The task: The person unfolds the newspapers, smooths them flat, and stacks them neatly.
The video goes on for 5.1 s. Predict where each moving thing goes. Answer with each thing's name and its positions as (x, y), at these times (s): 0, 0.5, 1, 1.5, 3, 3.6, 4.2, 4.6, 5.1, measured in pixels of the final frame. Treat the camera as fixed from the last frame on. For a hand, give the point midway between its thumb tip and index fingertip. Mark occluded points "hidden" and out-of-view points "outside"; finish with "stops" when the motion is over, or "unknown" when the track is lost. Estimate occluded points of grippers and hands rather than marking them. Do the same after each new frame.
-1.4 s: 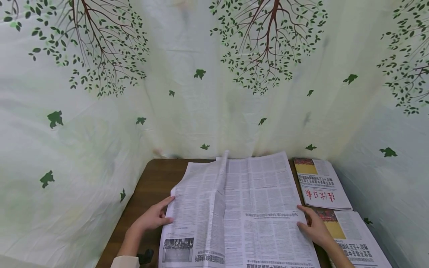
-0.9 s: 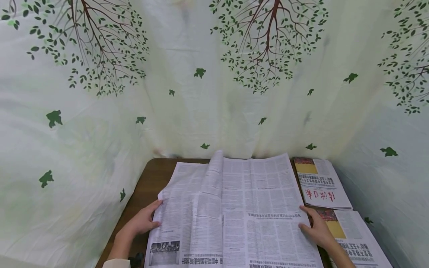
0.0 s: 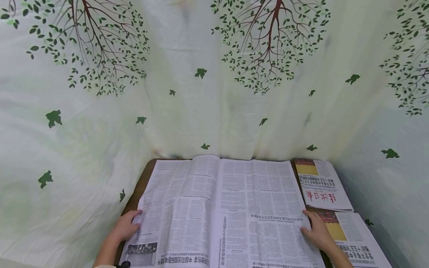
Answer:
left hand: (134, 217) (129, 215) (129, 213) (130, 211) (149, 208) (173, 208) (181, 214) stops
right hand: (296, 219) (296, 218) (294, 216) (293, 214) (299, 206) (300, 199) (299, 201) stops

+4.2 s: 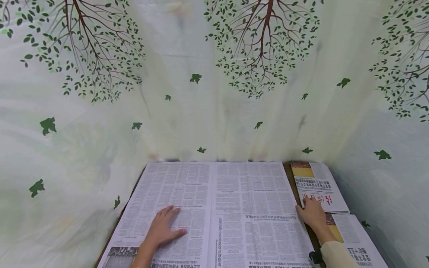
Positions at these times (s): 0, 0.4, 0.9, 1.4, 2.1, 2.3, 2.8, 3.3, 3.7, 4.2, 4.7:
newspaper with red masthead and color pictures: (318, 185) (318, 185) (316, 185) (312, 185) (292, 186) (285, 186) (276, 187) (265, 193) (259, 196) (254, 200) (247, 204)
right hand: (295, 203) (297, 205) (298, 204) (297, 201) (279, 204) (273, 205) (262, 206) (250, 211) (240, 216) (230, 221) (222, 227)

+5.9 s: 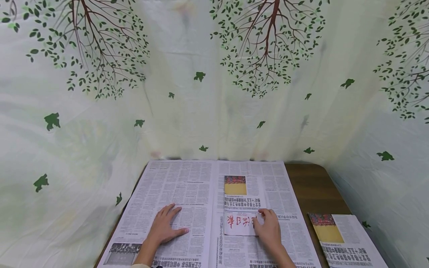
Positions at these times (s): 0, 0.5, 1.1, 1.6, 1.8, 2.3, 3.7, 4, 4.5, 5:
newspaper with red masthead and color pictures: (246, 204) (246, 204) (245, 204) (237, 206) stops
right hand: (250, 215) (264, 218) (262, 220) (252, 221) stops

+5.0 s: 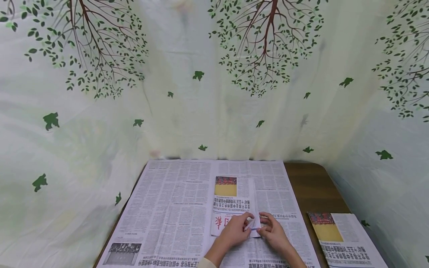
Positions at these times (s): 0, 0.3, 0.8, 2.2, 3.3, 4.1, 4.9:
left hand: (246, 223) (247, 226) (243, 225) (211, 216) (190, 215) (182, 218) (179, 222)
right hand: (251, 221) (250, 224) (250, 224) (258, 225) (266, 223) stops

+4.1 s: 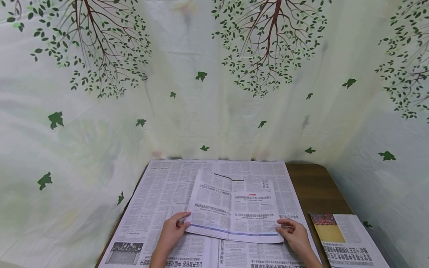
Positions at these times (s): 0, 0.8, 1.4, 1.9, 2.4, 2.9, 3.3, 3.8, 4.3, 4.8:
left hand: (184, 218) (181, 221) (180, 223) (179, 224) (181, 224) (185, 228) (184, 224) (183, 219) (183, 214) (183, 214)

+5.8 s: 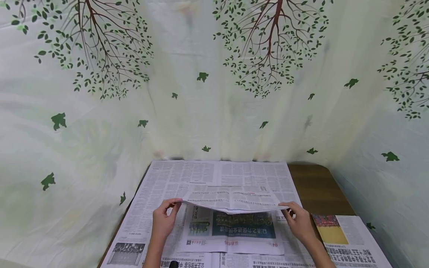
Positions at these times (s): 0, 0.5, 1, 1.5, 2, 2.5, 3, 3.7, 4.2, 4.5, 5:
left hand: (175, 201) (175, 190) (176, 186) (186, 195) (185, 188) (186, 186) (187, 190) (188, 193) stops
right hand: (274, 207) (276, 199) (278, 192) (278, 191) (273, 195) (269, 195) (267, 198) stops

